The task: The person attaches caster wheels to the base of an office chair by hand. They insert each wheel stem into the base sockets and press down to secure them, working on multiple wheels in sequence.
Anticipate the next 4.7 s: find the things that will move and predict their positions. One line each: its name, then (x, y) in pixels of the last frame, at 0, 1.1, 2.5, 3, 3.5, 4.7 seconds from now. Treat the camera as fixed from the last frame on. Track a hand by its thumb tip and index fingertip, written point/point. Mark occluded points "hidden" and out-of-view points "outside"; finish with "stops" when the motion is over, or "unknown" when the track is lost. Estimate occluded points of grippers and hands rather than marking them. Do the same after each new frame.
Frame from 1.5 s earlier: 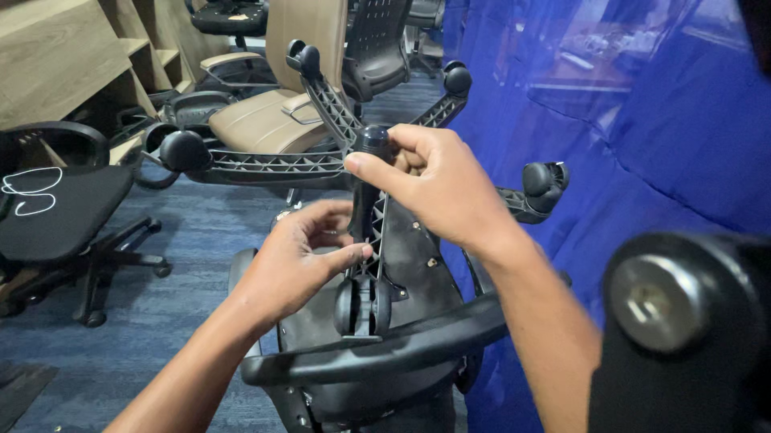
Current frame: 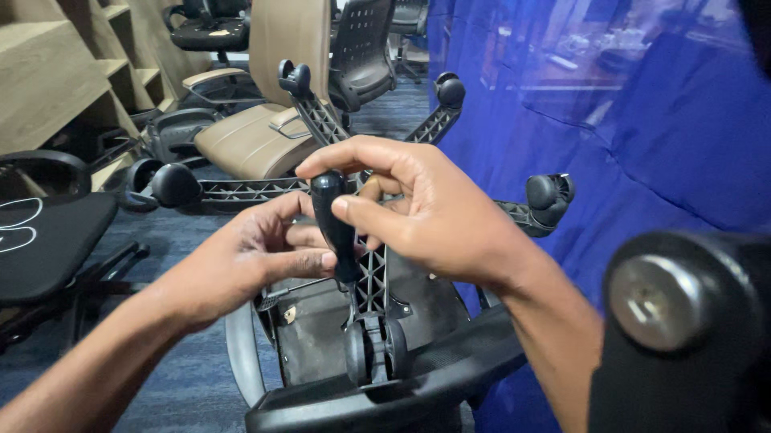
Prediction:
black-handled screwdriver: (341, 241) (376, 222) (379, 238) (395, 259) (407, 248) (426, 252)
left hand: (328, 261)/(340, 233) (368, 253)/(381, 215) (368, 245)/(384, 212) (385, 272)/(404, 241) (397, 259)/(405, 225) (420, 275)/(434, 245)
right hand: (341, 220)/(314, 182) (362, 191)/(366, 156) (367, 217)/(397, 190) (396, 245)/(389, 209) (433, 219)/(402, 192) (455, 234)/(434, 201)

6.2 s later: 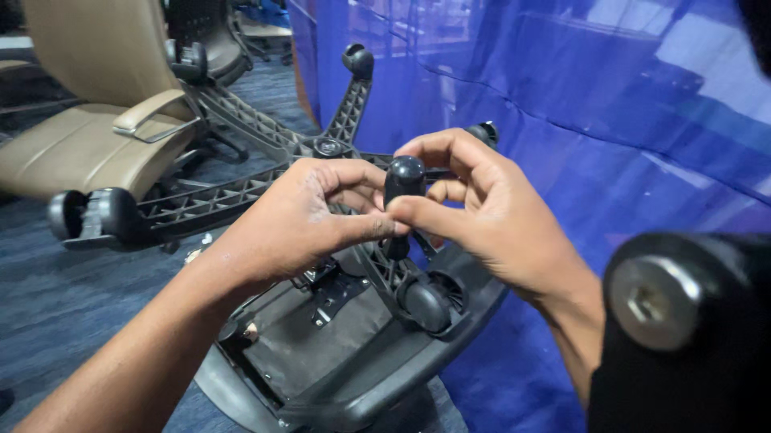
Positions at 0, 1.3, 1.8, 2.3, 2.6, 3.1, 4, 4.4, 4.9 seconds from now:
black-handled screwdriver: (401, 216) (390, 218) (382, 226) (347, 227) (358, 219) (369, 221) (362, 212) (355, 211) (351, 207)
left hand: (396, 227)/(401, 211) (399, 186)/(396, 137) (395, 176)/(359, 185) (359, 190)/(358, 171) (359, 190)/(368, 164) (378, 197)/(389, 168) (372, 179)/(356, 135) (355, 186)/(329, 167) (354, 170)/(334, 147)
right hand: (405, 208)/(401, 161) (391, 244)/(362, 236) (345, 260)/(356, 247) (346, 256)/(340, 240) (362, 240)/(338, 232) (369, 253)/(344, 239) (354, 251)/(349, 216) (351, 245)/(352, 237) (355, 231)/(347, 211)

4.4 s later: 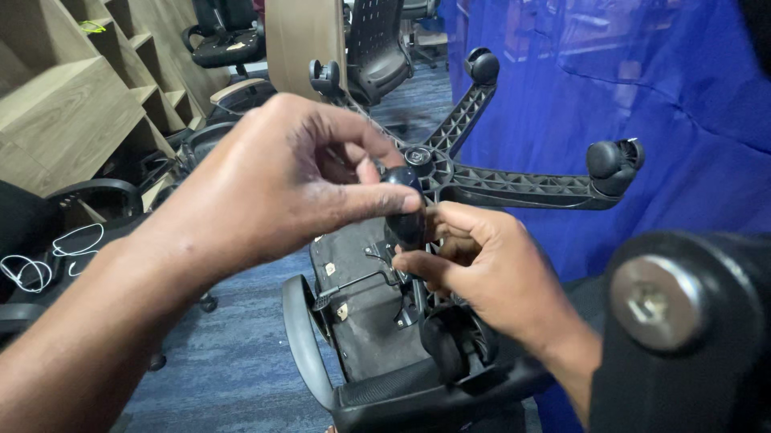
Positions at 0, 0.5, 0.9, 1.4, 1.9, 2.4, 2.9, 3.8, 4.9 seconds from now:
left hand: (401, 205)/(386, 179) (401, 188)/(394, 160) (396, 209)/(441, 176) (419, 227)/(441, 197) (419, 194)/(425, 172) (414, 216)/(432, 186) (404, 219)/(428, 189) (402, 183)/(406, 164) (414, 200)/(418, 171)
right hand: (399, 264)/(407, 254) (408, 249)/(406, 226) (413, 248)/(393, 214) (406, 273)/(391, 254) (399, 255)/(396, 227) (390, 266)/(384, 239) (386, 267)/(395, 243) (382, 251)/(416, 232) (384, 253)/(389, 225)

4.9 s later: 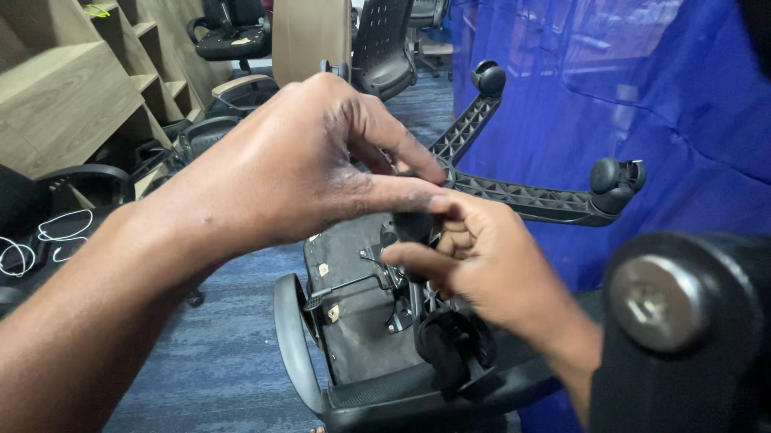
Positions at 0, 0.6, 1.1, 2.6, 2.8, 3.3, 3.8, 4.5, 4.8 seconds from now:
black-handled screwdriver: (412, 233) (407, 226) (407, 224) (410, 237) (411, 229) (409, 230) (419, 235) (402, 226) (398, 216)
left hand: (424, 203)/(428, 175) (408, 187)/(421, 162) (396, 181)/(396, 170) (410, 214)/(439, 199) (407, 192)/(405, 165) (418, 204)/(453, 167) (413, 218)/(453, 200) (391, 194)/(428, 169) (398, 185)/(401, 162)
right hand: (388, 255)/(394, 228) (393, 246)/(407, 219) (398, 241)/(403, 210) (381, 268)/(392, 234) (413, 244)/(402, 239) (399, 260)/(389, 226) (382, 254)/(396, 212) (390, 258)/(373, 225) (393, 249)/(403, 230)

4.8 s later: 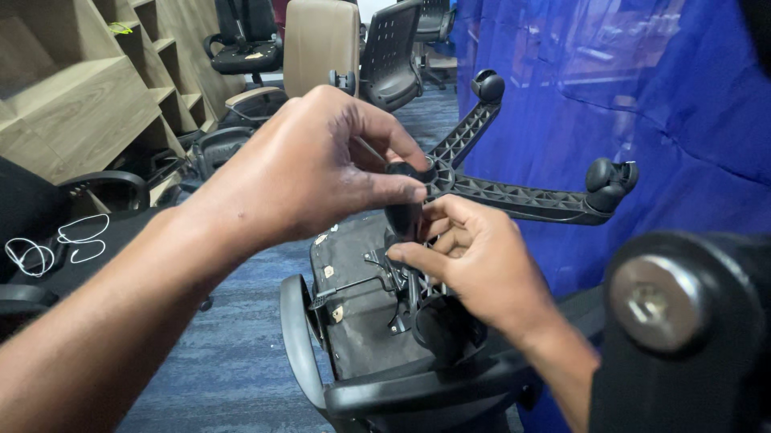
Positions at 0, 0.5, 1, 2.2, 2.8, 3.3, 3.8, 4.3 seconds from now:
black-handled screwdriver: (404, 224) (408, 224) (416, 226) (413, 239) (409, 229) (418, 236) stops
left hand: (404, 193)/(407, 172) (402, 184)/(397, 182) (415, 193)/(436, 161) (433, 214)/(446, 196) (428, 193)/(430, 174) (412, 206)/(462, 188) (407, 219)/(453, 222) (407, 203)/(453, 191)
right hand: (397, 256)/(408, 237) (402, 259)/(409, 255) (411, 268)/(394, 253) (387, 271)/(387, 252) (399, 269)/(420, 261) (395, 272)/(405, 255) (392, 258)/(411, 223) (402, 267)/(398, 234)

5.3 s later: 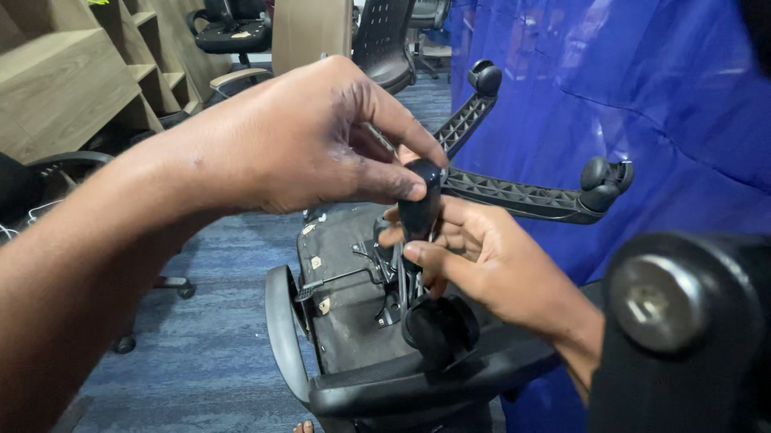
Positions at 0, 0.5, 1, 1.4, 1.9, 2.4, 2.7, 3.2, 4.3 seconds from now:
left hand: (434, 188)/(461, 159) (420, 186)/(417, 163) (417, 194)/(411, 174) (411, 218)/(459, 196) (425, 206)/(476, 183) (423, 214)/(474, 198) (411, 194)/(428, 169) (412, 190)/(411, 162) (410, 177)/(402, 164)
right hand: (411, 254)/(397, 229) (403, 261)/(394, 236) (401, 256)/(416, 243) (394, 259)/(401, 233) (389, 254)/(411, 234) (397, 256)/(408, 231) (415, 256)/(401, 219) (404, 252)/(403, 226) (411, 247)/(405, 222)

